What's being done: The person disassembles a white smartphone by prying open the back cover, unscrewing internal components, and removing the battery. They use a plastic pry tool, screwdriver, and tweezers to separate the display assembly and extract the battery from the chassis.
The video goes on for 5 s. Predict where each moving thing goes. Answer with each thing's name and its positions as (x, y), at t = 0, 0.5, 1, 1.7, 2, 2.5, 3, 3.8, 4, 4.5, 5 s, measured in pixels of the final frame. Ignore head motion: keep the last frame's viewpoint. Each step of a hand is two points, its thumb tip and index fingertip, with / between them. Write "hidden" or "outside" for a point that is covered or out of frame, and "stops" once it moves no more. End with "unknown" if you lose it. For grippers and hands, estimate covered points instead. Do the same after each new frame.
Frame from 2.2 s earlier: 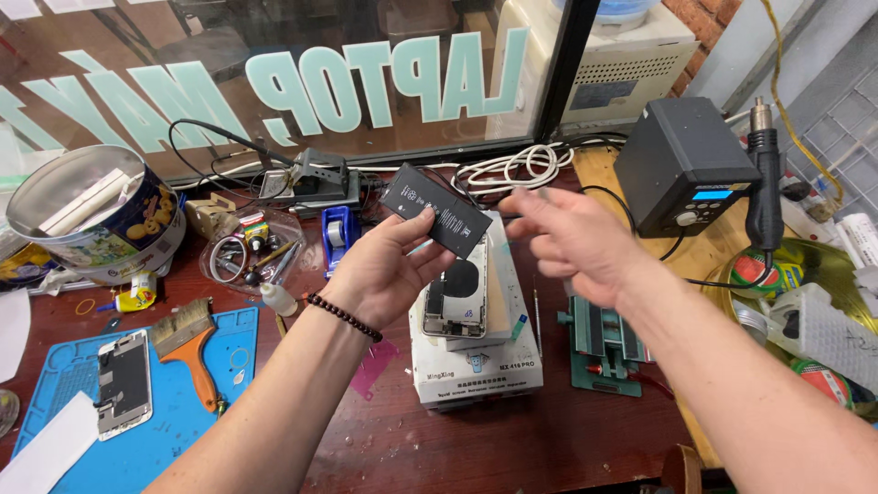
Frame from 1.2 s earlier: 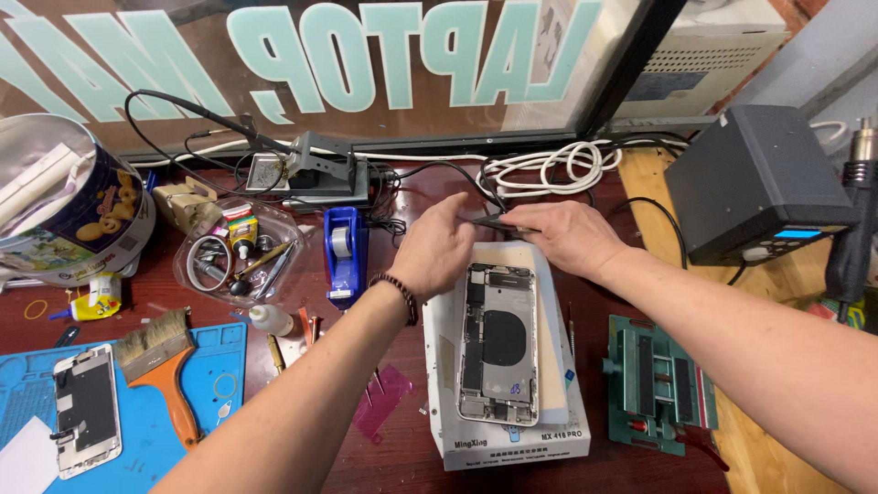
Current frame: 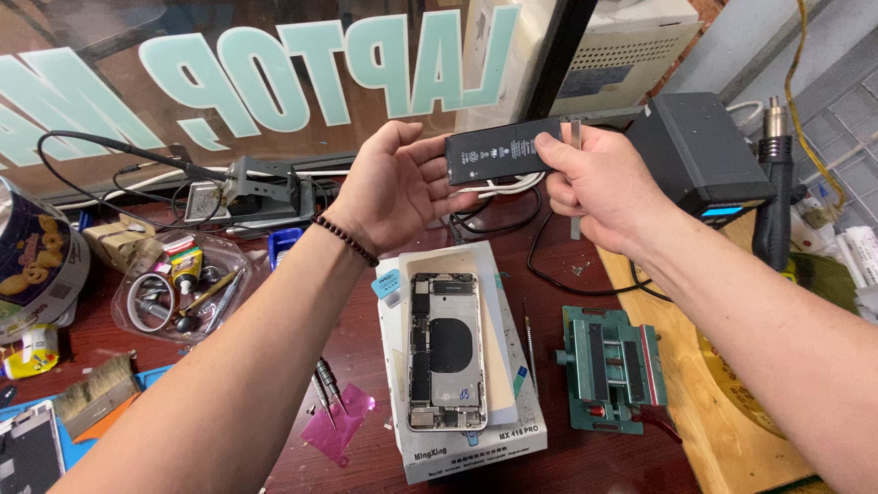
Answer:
black phone battery: (503, 151) (473, 116) (455, 236) (475, 239) (503, 163) (513, 221) (387, 342) (95, 463) (126, 459) (144, 397) (142, 411)
orange-handled paintbrush: (103, 401) (103, 401) (103, 401) (103, 401) (103, 401) (103, 401) (103, 401) (103, 401) (135, 406) (131, 371) (80, 368)
thin metal pry strip: (575, 172) (527, 157) hidden hidden hidden (578, 213) hidden hidden hidden (246, 332) (232, 342)
left hand: (414, 126)/(462, 140) (461, 148)/(470, 150) (434, 179)/(458, 233) (466, 174)/(471, 247) (402, 87)/(449, 143) (481, 205)/(488, 210) (397, 299)/(397, 299) (161, 440)/(162, 438) (173, 456)/(185, 442) (197, 403)/(208, 397) (173, 362)/(181, 379)
right hand: (543, 140)/(556, 157) (495, 149)/(486, 151) (474, 250)/(462, 238) (490, 245)/(476, 240) (536, 160)/(527, 147) (535, 169)/(551, 185) (420, 217)/(436, 236) (208, 431)/(248, 395) (221, 431)/(243, 398) (233, 366)/(248, 363) (207, 385)/(220, 368)

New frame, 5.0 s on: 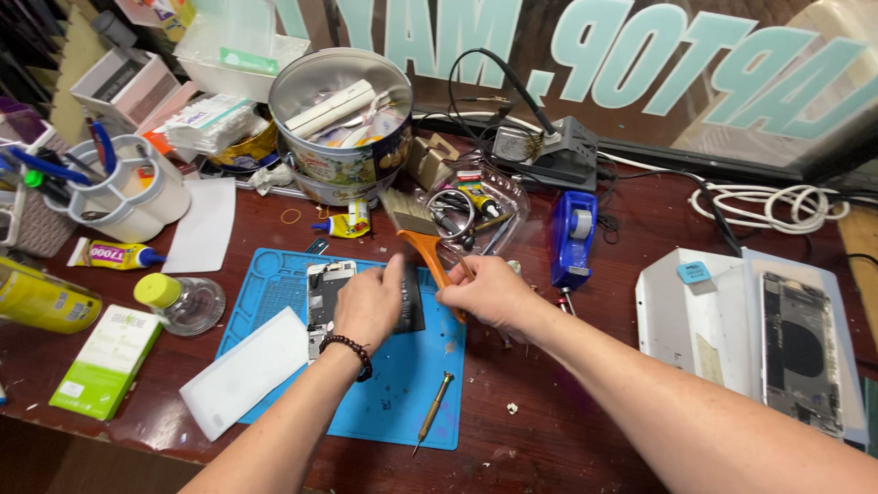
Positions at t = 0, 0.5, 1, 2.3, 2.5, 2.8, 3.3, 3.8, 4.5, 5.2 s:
white smartphone chassis: (798, 351) (798, 351) (798, 351) (795, 351) (800, 353) (867, 328) outside (674, 254) (343, 280) (320, 226)
orange-handled paintbrush: (423, 244) (257, 248) (265, 249) stops
thin metal pry strip: (468, 272) (455, 241) (785, 288) (801, 346) (810, 351) outside outside (701, 304) (637, 338) (576, 369)
left hand: (399, 269)/(392, 286) (260, 270)/(248, 255) (496, 245)/(499, 237) (668, 322)/(657, 325) (669, 320)/(663, 325) (695, 296)/(695, 299) (718, 285)/(714, 291) (574, 233)/(587, 224) (342, 263)/(357, 254) (327, 244)/(337, 212)
right hand: (439, 299)/(447, 290) (455, 250)/(446, 261) (749, 248)/(720, 252) (728, 356)/(731, 360) (732, 348)/(731, 353) (795, 326)/(779, 327) (807, 320)/(794, 321) (648, 273)/(625, 278) (467, 286)/(477, 278) (434, 208)/(419, 221)

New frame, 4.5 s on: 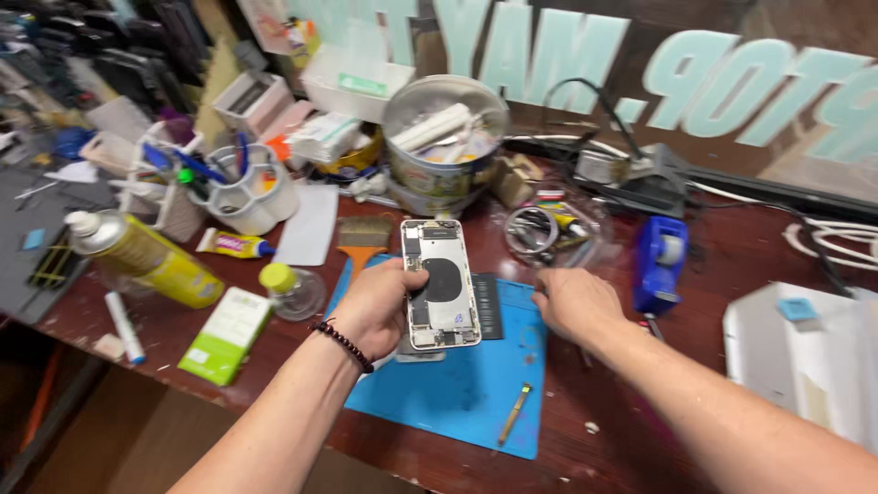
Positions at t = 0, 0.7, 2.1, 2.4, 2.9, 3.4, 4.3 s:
white smartphone chassis: (439, 283) (442, 230) (839, 284) (813, 268) (860, 303) outside outside
thin metal pry strip: (726, 371) (655, 397) stops
green phone clamp fixture: hidden hidden outside outside (848, 367) (866, 403) (810, 368)
left hand: (424, 270)/(437, 263) (424, 249)/(442, 220) (715, 231)/(733, 245) (698, 214)/(717, 226) (736, 242)/(746, 261) (863, 261)/(847, 286) (747, 283)/(716, 324)
right hand: (536, 303)/(545, 297) (519, 224)/(500, 236) outside outside outside outside outside

